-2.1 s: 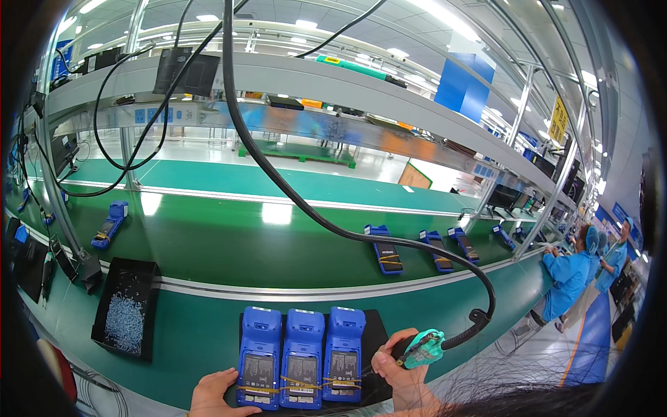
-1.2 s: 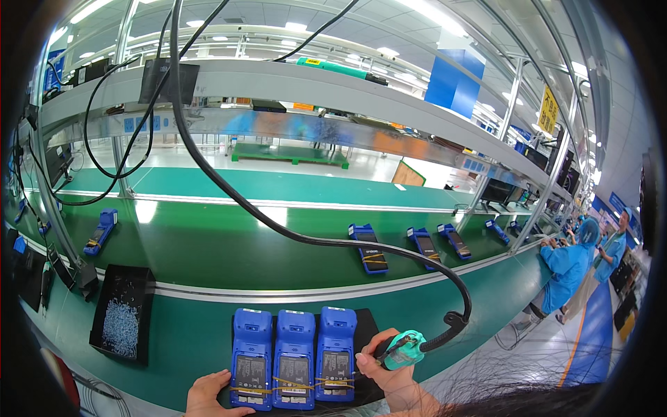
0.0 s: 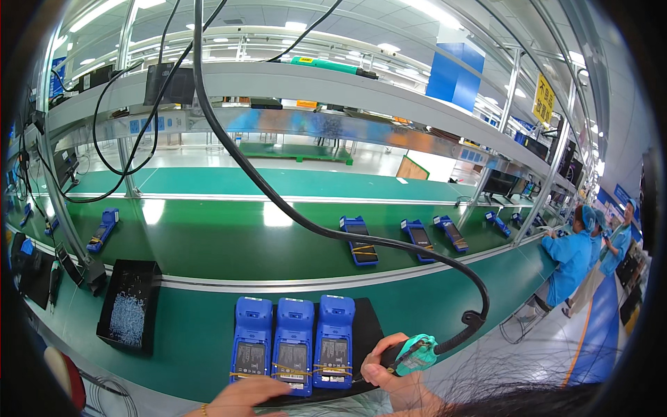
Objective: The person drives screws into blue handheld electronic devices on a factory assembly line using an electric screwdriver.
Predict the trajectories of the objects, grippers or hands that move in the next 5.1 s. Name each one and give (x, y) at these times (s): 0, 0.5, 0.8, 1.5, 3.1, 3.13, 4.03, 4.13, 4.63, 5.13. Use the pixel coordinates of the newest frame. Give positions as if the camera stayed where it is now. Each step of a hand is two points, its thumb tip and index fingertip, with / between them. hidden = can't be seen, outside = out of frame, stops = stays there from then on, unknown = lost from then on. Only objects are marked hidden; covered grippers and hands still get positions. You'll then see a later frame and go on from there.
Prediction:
teal and black electric screwdriver: (410, 355) (403, 359) (401, 362) (405, 359) (357, 362) (354, 365) (374, 360) (383, 363) (359, 370) (353, 369)
left hand: (279, 415)/(283, 381) (330, 415)/(348, 410) (329, 405)/(347, 393) (322, 411)/(344, 395) (317, 410)/(339, 398) (317, 410)/(339, 399) (312, 390)/(345, 395) (308, 389)/(346, 394) (317, 399)/(344, 401) (316, 406)/(339, 403)
right hand: (367, 366)/(381, 350) (358, 370)/(371, 355) (356, 373)/(369, 360) (358, 369)/(373, 354) (313, 378)/(323, 359) (311, 379)/(320, 361) (321, 374)/(336, 359) (329, 383)/(341, 366) (312, 385)/(320, 365) (306, 384)/(318, 369)

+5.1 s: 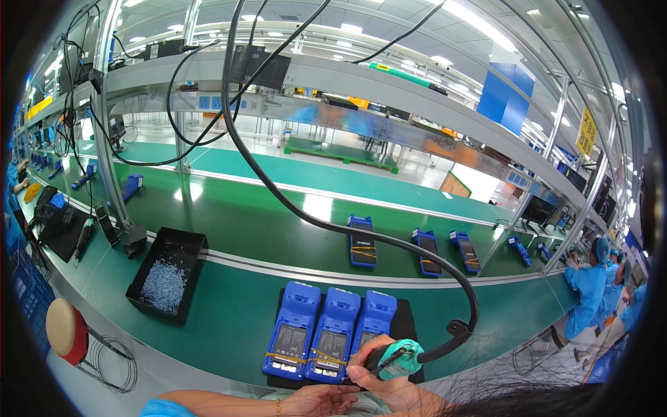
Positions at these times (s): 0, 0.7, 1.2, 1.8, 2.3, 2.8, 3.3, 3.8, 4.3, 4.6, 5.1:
teal and black electric screwdriver: (394, 360) (399, 358) (435, 353) (351, 351) (347, 351) (342, 359) (369, 352) (377, 351) (344, 355) (338, 361) (337, 357)
left hand: (343, 396)/(365, 395) (333, 386)/(355, 388) (323, 380)/(332, 386) (318, 407)/(340, 397) (324, 406)/(338, 393) (321, 410)/(336, 394) (325, 402)/(333, 390) (319, 408)/(325, 395) (304, 394)/(324, 388) (299, 385)/(319, 385) (320, 405)/(325, 394)
right hand: (346, 371)/(361, 356) (350, 368)/(368, 351) (386, 372)/(394, 351) (300, 364)/(318, 347) (298, 365)/(310, 346) (292, 369)/(302, 356) (311, 364)/(325, 348) (317, 367)/(334, 349) (295, 368)/(308, 352) (287, 375)/(300, 360) (285, 368)/(297, 357)

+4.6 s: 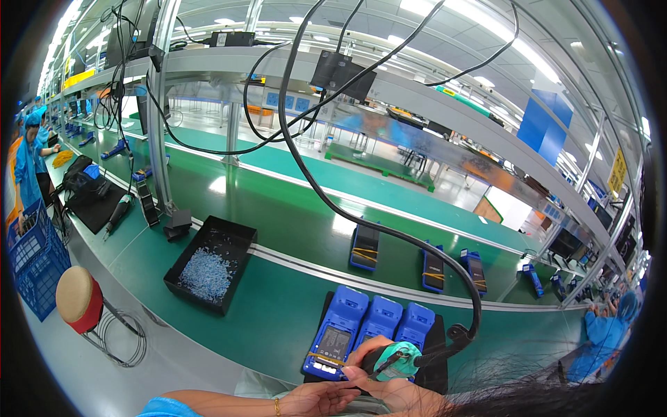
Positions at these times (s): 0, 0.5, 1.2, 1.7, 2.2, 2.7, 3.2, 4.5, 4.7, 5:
teal and black electric screwdriver: (392, 362) (391, 358) (433, 341) (361, 337) (347, 340) (338, 343) (389, 351) (480, 346) stops
left hand: (334, 385)/(353, 387) (350, 406)/(357, 396) (331, 379)/(348, 378) (317, 395)/(330, 382) (322, 399)/(330, 385) (323, 396)/(331, 388) (325, 387)/(334, 379) (264, 287)/(255, 265) (319, 345)/(302, 323) (314, 336)/(312, 333)
right hand: (342, 373)/(356, 359) (340, 366)/(354, 356) (380, 359)/(394, 345) (312, 350)/(325, 334) (299, 350)/(312, 340) (295, 351)/(308, 344) (339, 369)/(352, 352) (448, 352)/(457, 341) (454, 352)/(459, 344) (453, 352)/(456, 343)

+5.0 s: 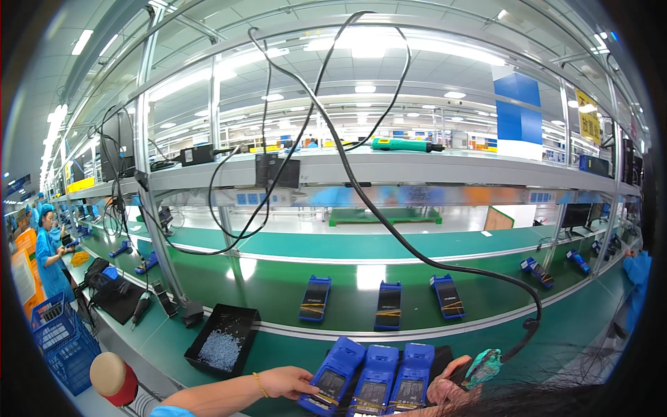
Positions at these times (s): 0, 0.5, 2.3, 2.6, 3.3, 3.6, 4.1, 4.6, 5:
teal and black electric screwdriver: (476, 371) (483, 362) (293, 316) (235, 313) (207, 326) (195, 332) (220, 335) stops
blue handheld terminal: (332, 376) (343, 302) (320, 296) stops
blue handheld terminal: (374, 382) (374, 382) (374, 382) (374, 382) (374, 382) (361, 365) (364, 367) (362, 353) (373, 340)
blue handheld terminal: (412, 381) (412, 381) (415, 372) (411, 360) (375, 298) (341, 285) stops
left hand: (318, 389)/(320, 388) (333, 309)/(333, 313) (323, 319)/(298, 270) (260, 312)/(234, 266) (233, 321)/(195, 274) (220, 325)/(180, 282) (253, 329)/(212, 281) (258, 333)/(217, 281) (247, 340)/(211, 284)
right hand: (446, 381)/(449, 371) (449, 373)/(457, 367) (396, 403)/(408, 374) (406, 408)/(403, 383) (390, 324)/(395, 306) (370, 347)/(393, 323) (379, 380)/(389, 357) (386, 384)/(388, 366) (416, 370)/(418, 351)

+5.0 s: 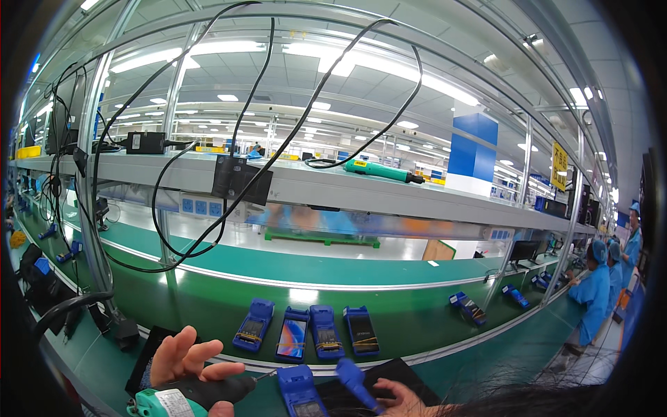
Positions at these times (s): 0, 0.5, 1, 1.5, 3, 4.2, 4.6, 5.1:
teal and black electric screwdriver: (184, 402) (180, 399) (174, 403) (184, 411) (183, 405) (231, 415) (226, 411) (241, 408)
blue handheld terminal: (360, 387) (394, 324) (381, 334) stops
blue handheld terminal: (293, 334) (293, 334) (293, 334) (293, 334) (312, 342) (372, 387) (372, 387) (365, 400)
blue handheld terminal: (361, 330) (361, 330) (355, 333) (337, 398) (333, 416) (368, 415) outside outside
black work mat: (370, 392) (370, 392) (370, 392) (370, 392) (370, 392) (370, 392) (379, 397) (354, 408)
left hand: (215, 401)/(159, 330) (214, 401)/(158, 325) (222, 399)/(151, 329) (215, 405)/(155, 323) (230, 396)/(173, 327) (265, 414)/(234, 337) (272, 407)/(226, 335) (286, 404)/(242, 339)
right hand: (386, 403)/(382, 383) (381, 330)/(388, 318) (362, 338)/(362, 331) (355, 414)/(345, 402) (347, 341)/(322, 338) outside (395, 380)/(408, 369) (388, 408)/(404, 389)

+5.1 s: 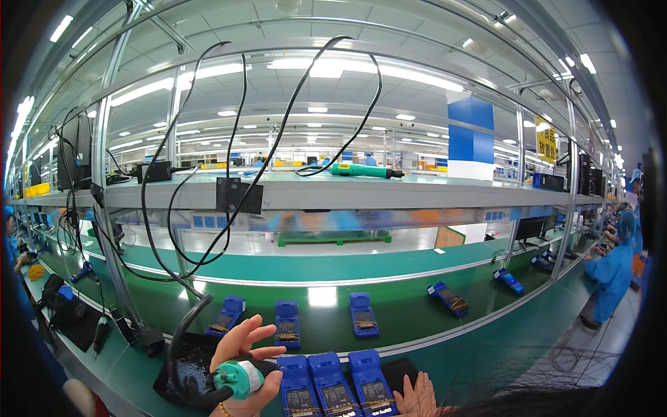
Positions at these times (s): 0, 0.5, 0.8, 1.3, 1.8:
teal and black electric screwdriver: (245, 377) (228, 385) (202, 383) (202, 381) (217, 378)
blue handheld terminal: (335, 387) (339, 398) (329, 391) (321, 393) (321, 393)
left hand: (282, 374)/(245, 320) (263, 382)/(223, 320) (244, 384)/(201, 323) (243, 380)/(201, 319) (260, 378)/(225, 319)
right hand: (397, 393)/(412, 374) (301, 369)/(304, 344) (313, 375)/(328, 359) (281, 381)/(279, 357) (290, 373)/(284, 344)

